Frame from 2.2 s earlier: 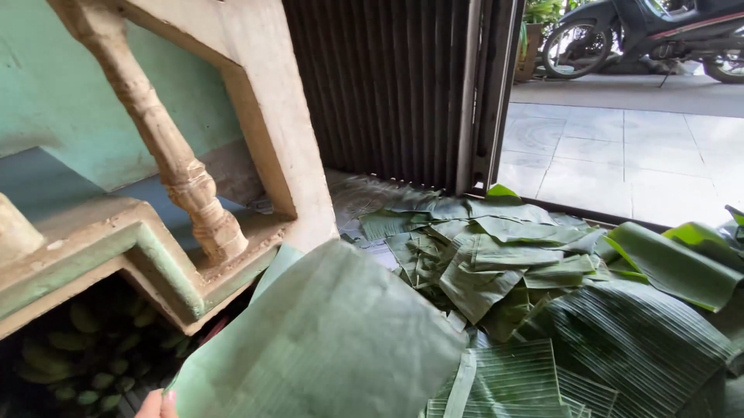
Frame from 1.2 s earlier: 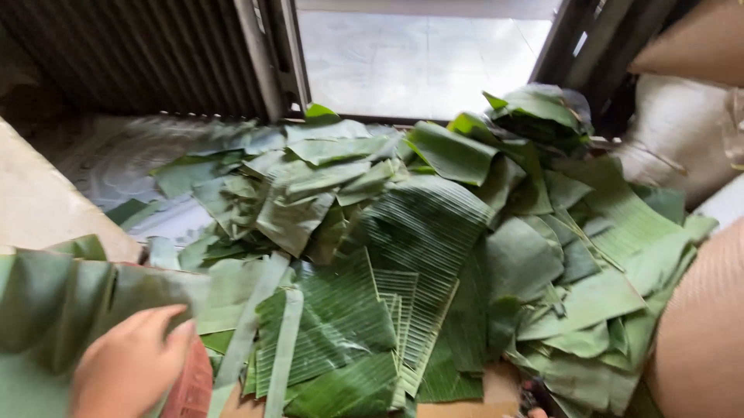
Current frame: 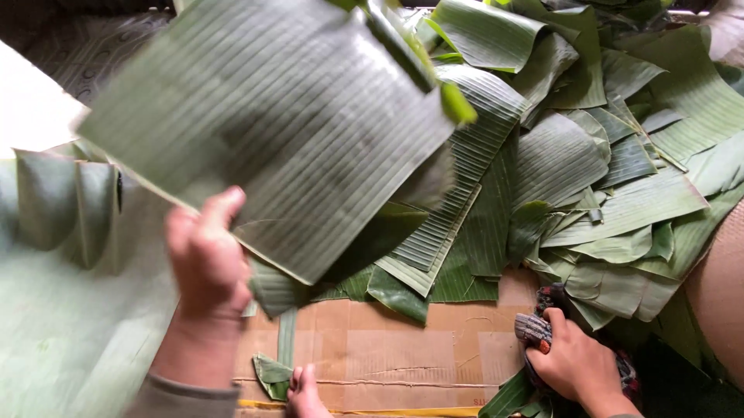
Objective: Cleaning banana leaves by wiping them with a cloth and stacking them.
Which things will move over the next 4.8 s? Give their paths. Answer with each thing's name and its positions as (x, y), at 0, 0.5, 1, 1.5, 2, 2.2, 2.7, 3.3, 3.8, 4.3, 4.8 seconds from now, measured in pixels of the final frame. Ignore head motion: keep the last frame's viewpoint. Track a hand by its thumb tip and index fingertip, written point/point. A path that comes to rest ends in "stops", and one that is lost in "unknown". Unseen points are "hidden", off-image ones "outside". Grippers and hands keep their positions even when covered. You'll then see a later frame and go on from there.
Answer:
square banana leaf with curled edge: (270, 134) (356, 259) (361, 250) (351, 255) (361, 258) (361, 254) (370, 259) (376, 252) (387, 253) (394, 252) (396, 253)
left hand: (241, 195)/(222, 226) (330, 305)/(317, 297) (307, 288)/(298, 282) (283, 286)/(283, 285) (310, 304)/(285, 287) (291, 288)/(292, 280) (329, 311)/(304, 284) (326, 294)/(310, 287) (341, 294)/(323, 314) (344, 301)/(330, 291) (344, 302)/(332, 293)

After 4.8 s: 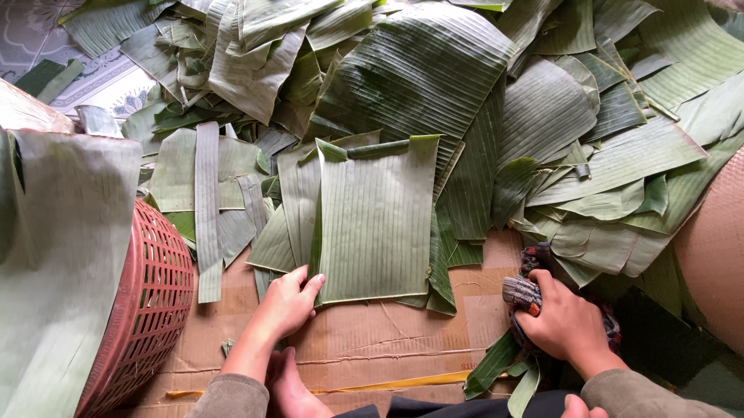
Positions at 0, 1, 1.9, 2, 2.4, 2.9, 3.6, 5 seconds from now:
square banana leaf with curled edge: (374, 221) (370, 214) (372, 216) (372, 217) (375, 216) (375, 216) (375, 216) (357, 185)
left hand: (321, 277)/(307, 267) (313, 265)/(300, 260) (308, 268)/(297, 288) (311, 269)/(299, 289) (314, 270)/(300, 288) (313, 269)/(299, 288) (312, 268)/(299, 287) (281, 244)/(285, 228)

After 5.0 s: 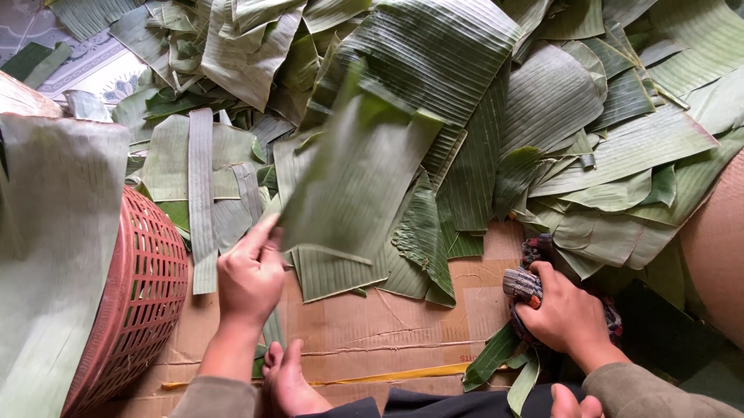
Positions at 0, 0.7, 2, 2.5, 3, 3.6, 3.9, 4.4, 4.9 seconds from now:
square banana leaf with curled edge: (355, 174) (412, 235) (422, 261) (423, 262) (422, 262) (422, 262) (422, 263) (421, 258) (418, 232)
left hand: (276, 235)/(280, 219) (320, 264)/(326, 255) (330, 269)/(316, 293) (330, 270)/(315, 293) (330, 271)/(315, 294) (331, 271)/(315, 294) (331, 271)/(314, 295) (326, 265)/(316, 278) (317, 263)/(320, 265)

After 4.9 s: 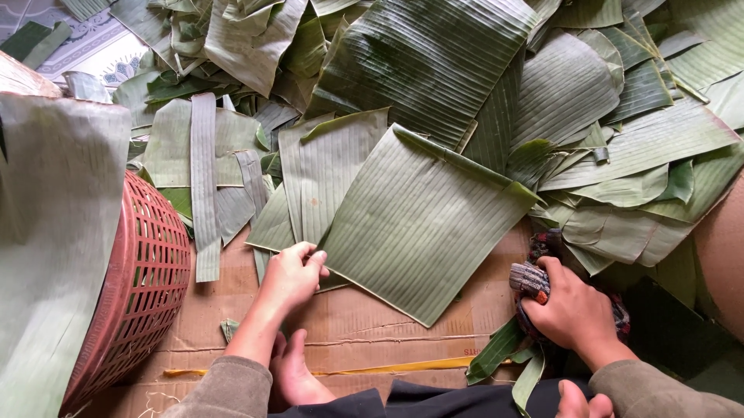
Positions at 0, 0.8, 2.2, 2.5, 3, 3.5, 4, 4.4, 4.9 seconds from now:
square banana leaf with curled edge: (424, 224) (434, 234) (440, 250) stops
left hand: (321, 254)/(325, 255) (331, 262)/(333, 276) (348, 285)/(334, 309) (347, 289)/(331, 313) stops

